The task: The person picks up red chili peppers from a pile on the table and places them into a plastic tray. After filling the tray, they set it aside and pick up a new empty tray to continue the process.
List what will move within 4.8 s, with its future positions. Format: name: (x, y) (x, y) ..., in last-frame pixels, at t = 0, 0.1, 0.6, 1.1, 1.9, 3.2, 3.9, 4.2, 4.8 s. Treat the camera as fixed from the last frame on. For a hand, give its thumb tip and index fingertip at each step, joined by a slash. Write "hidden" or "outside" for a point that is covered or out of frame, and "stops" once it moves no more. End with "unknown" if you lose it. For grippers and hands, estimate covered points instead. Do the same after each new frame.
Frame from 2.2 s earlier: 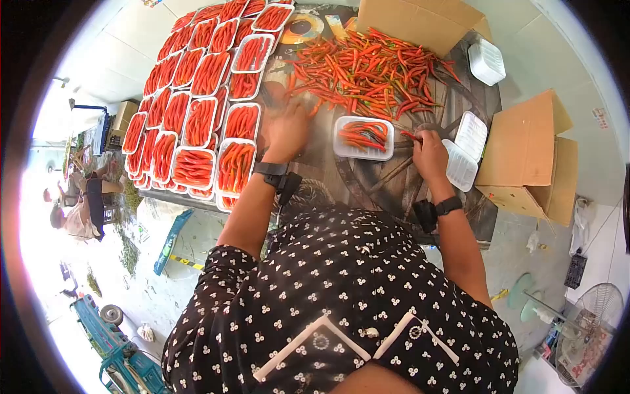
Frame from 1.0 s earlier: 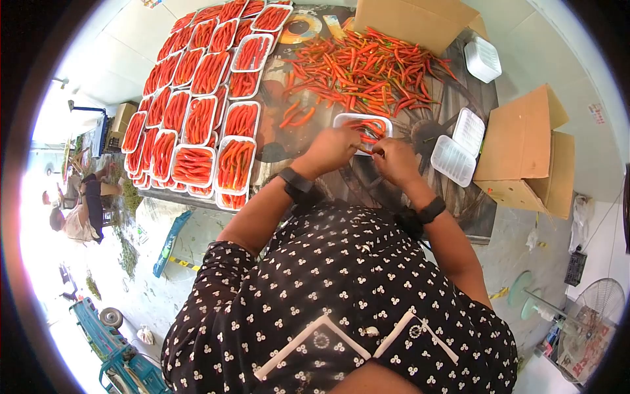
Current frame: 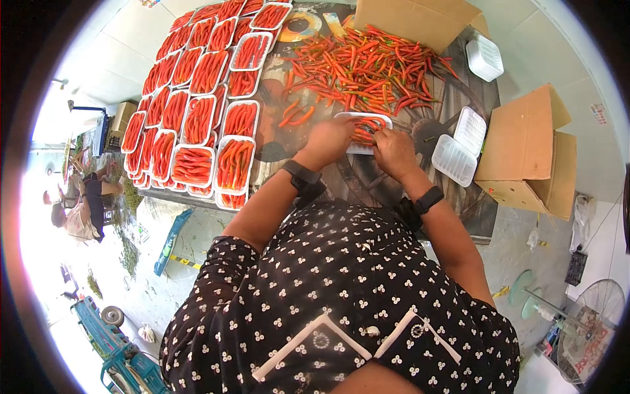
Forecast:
red chili pepper: (305, 117) (305, 117) (305, 117) (306, 113) (355, 141) (360, 141) hidden hidden hidden
left hand: (351, 133)/(352, 129) (351, 133)/(352, 129) (339, 132)/(341, 125) (314, 116)/(313, 100) (351, 144)/(351, 136) (347, 142)/(346, 137) (344, 141)/(346, 137) (345, 140)/(344, 137) (309, 120)/(305, 111)

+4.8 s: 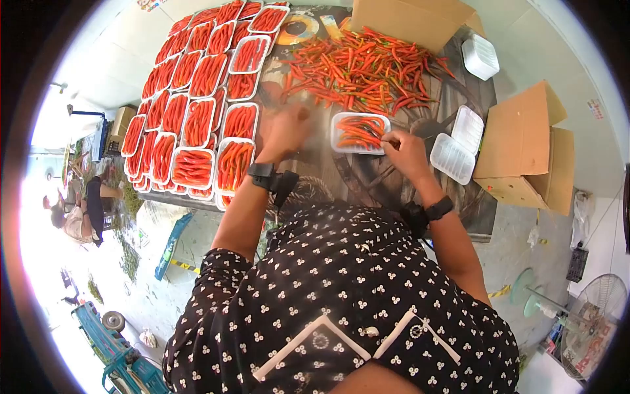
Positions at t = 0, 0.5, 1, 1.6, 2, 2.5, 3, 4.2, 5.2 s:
red chili pepper: (295, 116) (367, 139) (363, 144) hidden hidden hidden hidden hidden hidden
red chili pepper: (289, 110) (289, 110) (289, 110) (289, 110) (300, 112) (314, 116) (354, 143) hidden hidden
left hand: (308, 121)/(304, 112) (363, 146)/(364, 143) (354, 142)/(352, 142) (357, 144)/(360, 138) (315, 108)/(311, 102) (321, 122)/(323, 116) (344, 144)/(344, 143) (337, 134)/(335, 135) (334, 134)/(333, 132)
right hand: (384, 143)/(387, 138) (376, 148)/(377, 142) (378, 151)/(378, 144) (381, 147)/(381, 144) (389, 144)/(390, 141) (384, 145)/(383, 144) (376, 147)/(375, 142) (395, 129)/(394, 125) (416, 121)/(418, 113)

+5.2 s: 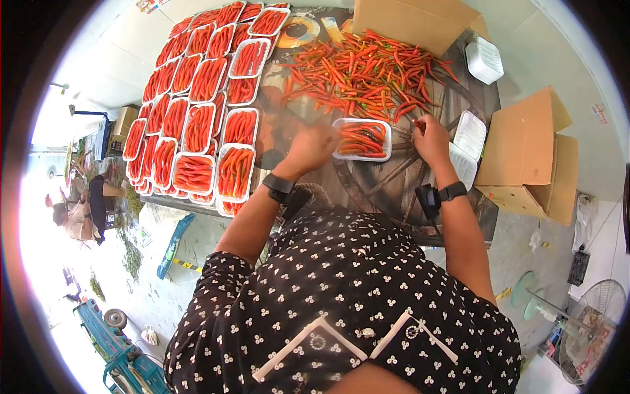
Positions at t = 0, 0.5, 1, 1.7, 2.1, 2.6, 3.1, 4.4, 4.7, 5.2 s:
red chili pepper: (420, 124) (375, 141) (365, 142) hidden hidden hidden hidden hidden hidden hidden
left hand: (334, 141)/(333, 138) (359, 148)/(359, 146) (356, 143)/(359, 137) (347, 149)/(345, 147) (351, 149)/(353, 147) (350, 147)/(351, 146) (337, 108)/(332, 105) (352, 137)/(356, 129) (347, 138)/(347, 134) (346, 139)/(347, 133)
right hand: (418, 127)/(420, 119) (376, 142)/(376, 139) (378, 153)/(378, 147) (377, 149)/(378, 146) (373, 150)/(374, 145) (373, 149)/(374, 146) (374, 150)/(376, 148) (370, 144)/(371, 137) (373, 144)/(373, 138) (377, 149)/(376, 144)

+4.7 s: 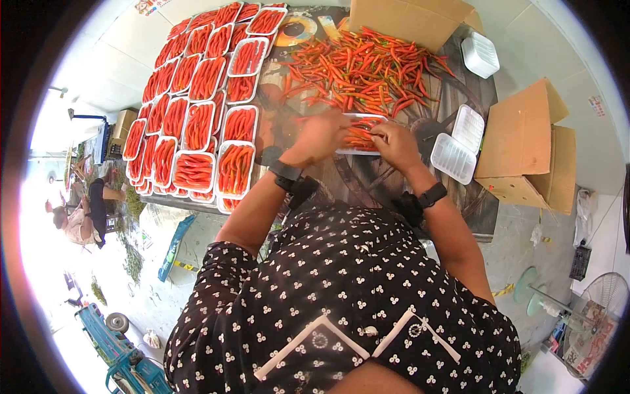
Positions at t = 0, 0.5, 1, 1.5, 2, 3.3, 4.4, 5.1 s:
left hand: (346, 132)/(346, 128) (345, 133)/(346, 127) (344, 136)/(343, 132) (341, 136)/(339, 136) (317, 117)/(318, 108) (345, 132)/(344, 133) (344, 133)/(345, 131) (337, 125)/(342, 120)
right hand: (372, 137)/(372, 132) (376, 143)/(375, 138) (367, 144)/(361, 135) (364, 144)/(359, 137) (386, 138)/(384, 130) (382, 139)/(381, 135) (375, 132)/(373, 130) (374, 136)/(375, 136)

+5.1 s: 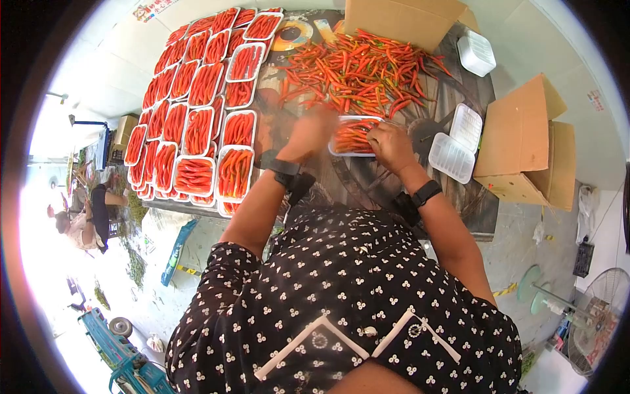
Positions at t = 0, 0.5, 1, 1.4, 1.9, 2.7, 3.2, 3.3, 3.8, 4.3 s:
red chili pepper: hidden hidden (342, 116) (359, 122) (360, 127) (357, 126) hidden hidden hidden hidden
left hand: (334, 128)/(339, 123) (326, 115)/(320, 111) (341, 116)/(341, 112) (349, 125)/(350, 118) (347, 133)/(348, 126) (339, 125)/(342, 120) (339, 126)/(338, 120) (340, 125)/(340, 119) (338, 126)/(340, 123) (340, 127)/(347, 126)
right hand: (371, 137)/(372, 138) (370, 137)/(371, 137) (374, 132)/(372, 122) (371, 132)/(370, 125) (373, 130)/(371, 128) (375, 133)/(372, 126) (370, 133)/(365, 125) (370, 133)/(365, 125) (370, 132)/(364, 127) (410, 115)/(400, 105)

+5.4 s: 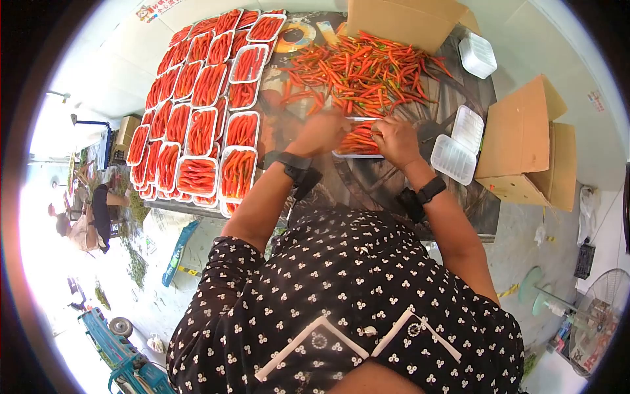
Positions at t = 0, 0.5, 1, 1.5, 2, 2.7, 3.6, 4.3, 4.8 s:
white plastic tray of red chilies: (360, 138) (360, 138) (360, 138) (360, 138) (360, 138) (336, 133) (241, 112) (235, 119) (235, 119)
left hand: (344, 130)/(346, 132) (344, 130)/(346, 131) (346, 130)/(348, 129) (349, 129)/(354, 125) (325, 131)/(326, 119) (305, 138)/(300, 132) (229, 134)/(220, 130) (220, 142)/(214, 139) (327, 153)/(325, 145)
right hand: (376, 135)/(377, 130) (373, 134)/(373, 129) (376, 133)/(375, 131) (377, 133)/(377, 132) (398, 141)/(399, 134) (370, 130)/(369, 121) (265, 96)/(256, 89) (261, 100)/(255, 87) (437, 135)/(445, 121)

